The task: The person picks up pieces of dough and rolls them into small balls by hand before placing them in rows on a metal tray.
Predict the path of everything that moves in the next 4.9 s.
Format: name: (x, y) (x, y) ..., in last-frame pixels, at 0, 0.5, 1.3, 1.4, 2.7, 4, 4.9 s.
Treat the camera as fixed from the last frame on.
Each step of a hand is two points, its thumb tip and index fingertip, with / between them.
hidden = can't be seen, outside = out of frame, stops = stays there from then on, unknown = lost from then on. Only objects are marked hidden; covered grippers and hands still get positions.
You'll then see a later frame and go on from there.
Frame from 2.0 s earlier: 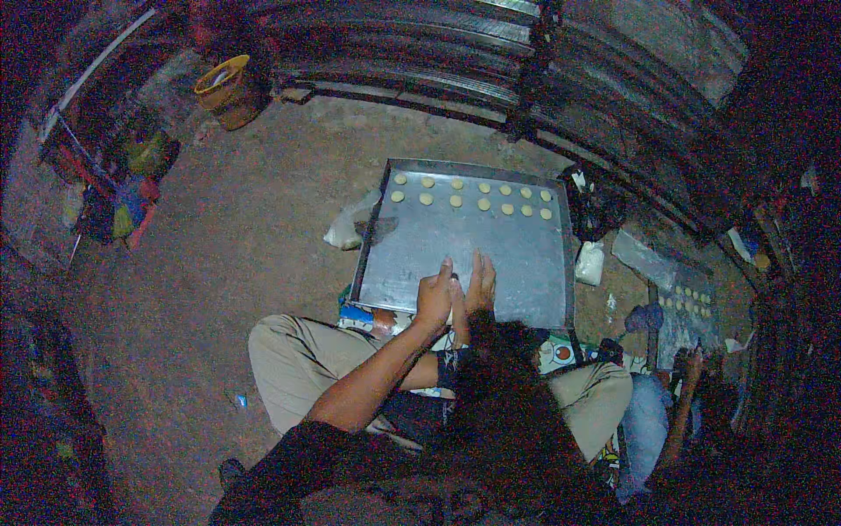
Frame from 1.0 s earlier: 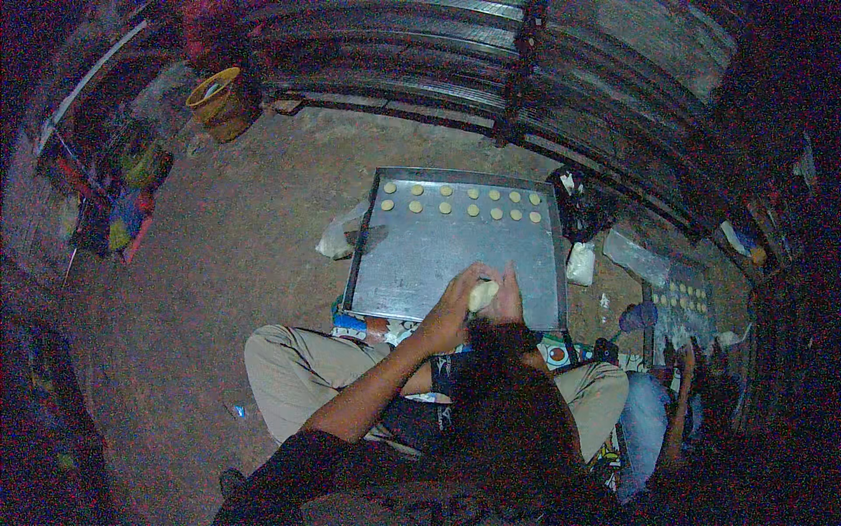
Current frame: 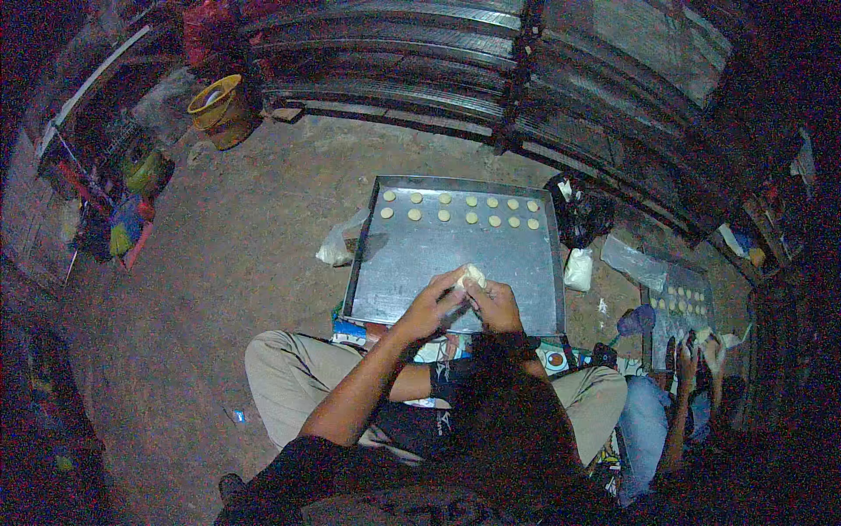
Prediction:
pale lump of dough: (470, 277) (458, 292) (459, 291) (465, 292) (451, 276) (464, 281) (475, 293)
left hand: (463, 291)/(467, 272) (457, 289)/(461, 292) (451, 276)/(462, 284) (454, 276)/(465, 285) (450, 277)/(454, 280) (462, 293)/(458, 284) (463, 294)/(471, 306)
right hand: (467, 286)/(465, 295) (455, 302)/(462, 298) (460, 290)/(456, 298) (465, 289)/(461, 298) (464, 283)/(468, 279) (473, 284)/(469, 284) (473, 287)/(482, 288)

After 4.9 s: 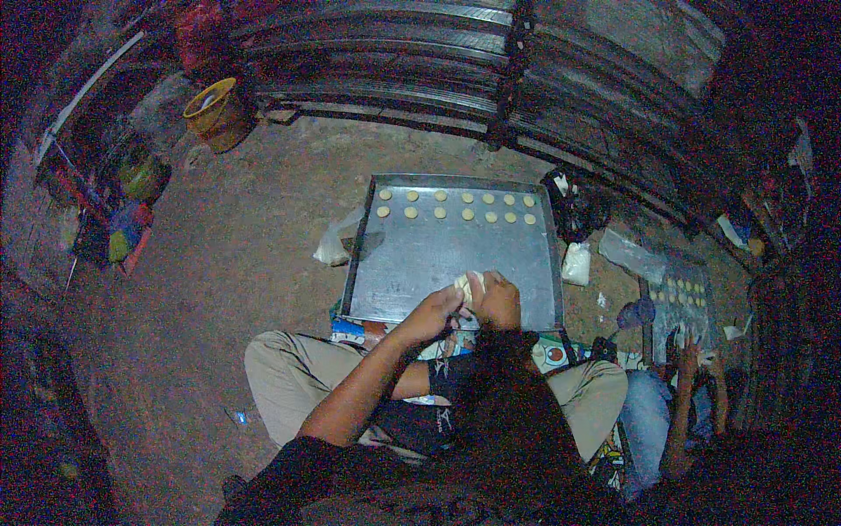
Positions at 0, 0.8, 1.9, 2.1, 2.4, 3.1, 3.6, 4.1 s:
pale lump of dough: (468, 288) (446, 283) (440, 280) (446, 281) (449, 285) (444, 278) (470, 290) (459, 285)
left hand: (456, 289)/(464, 301) (443, 278)/(450, 287) (434, 278)/(442, 277) (441, 276)/(448, 272) (441, 277)/(446, 276) (439, 273)/(451, 272) (466, 295)/(476, 269) (459, 291)/(459, 278)
right hand: (465, 281)/(475, 283) (438, 300)/(455, 269) (438, 299)/(448, 272) (444, 297)/(453, 271) (448, 295)/(458, 288) (449, 287)/(449, 282) (468, 287)/(461, 284) (464, 279)/(453, 288)

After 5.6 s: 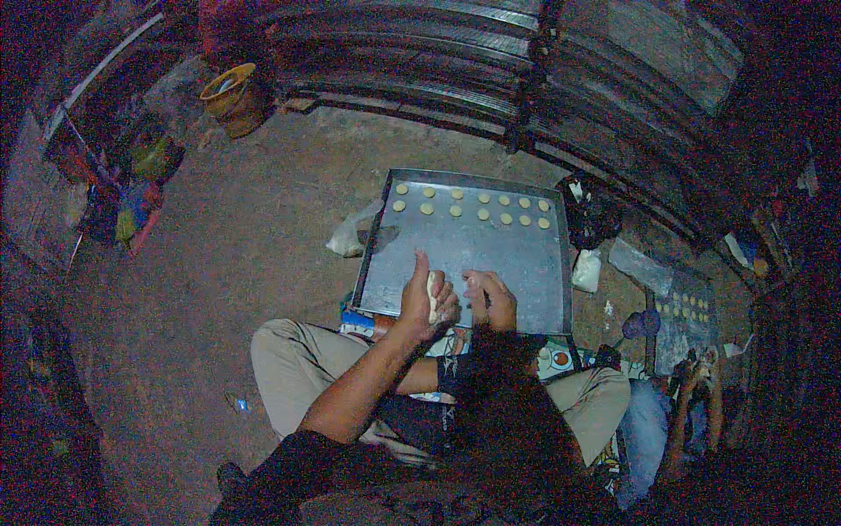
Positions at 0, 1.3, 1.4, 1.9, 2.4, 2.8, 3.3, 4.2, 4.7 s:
pale lump of dough: (432, 297) (490, 306) (481, 304) (470, 303) (483, 305) (480, 304) (462, 279) (462, 281) (475, 292)
left hand: (415, 252)/(427, 294) (489, 310)/(486, 298) (484, 302)/(482, 296) (457, 281)/(476, 292) (477, 297)/(474, 292) (495, 310)/(481, 306) (454, 277)/(451, 282) (447, 270)/(464, 267) (464, 277)/(482, 275)
right hand: (472, 281)/(469, 275) (531, 265)/(497, 274) (525, 265)/(490, 277) (503, 275)/(460, 279) (497, 277)/(481, 286) (491, 274)/(487, 274) (460, 291)/(472, 273) (459, 288)/(452, 287) (461, 292)/(472, 297)

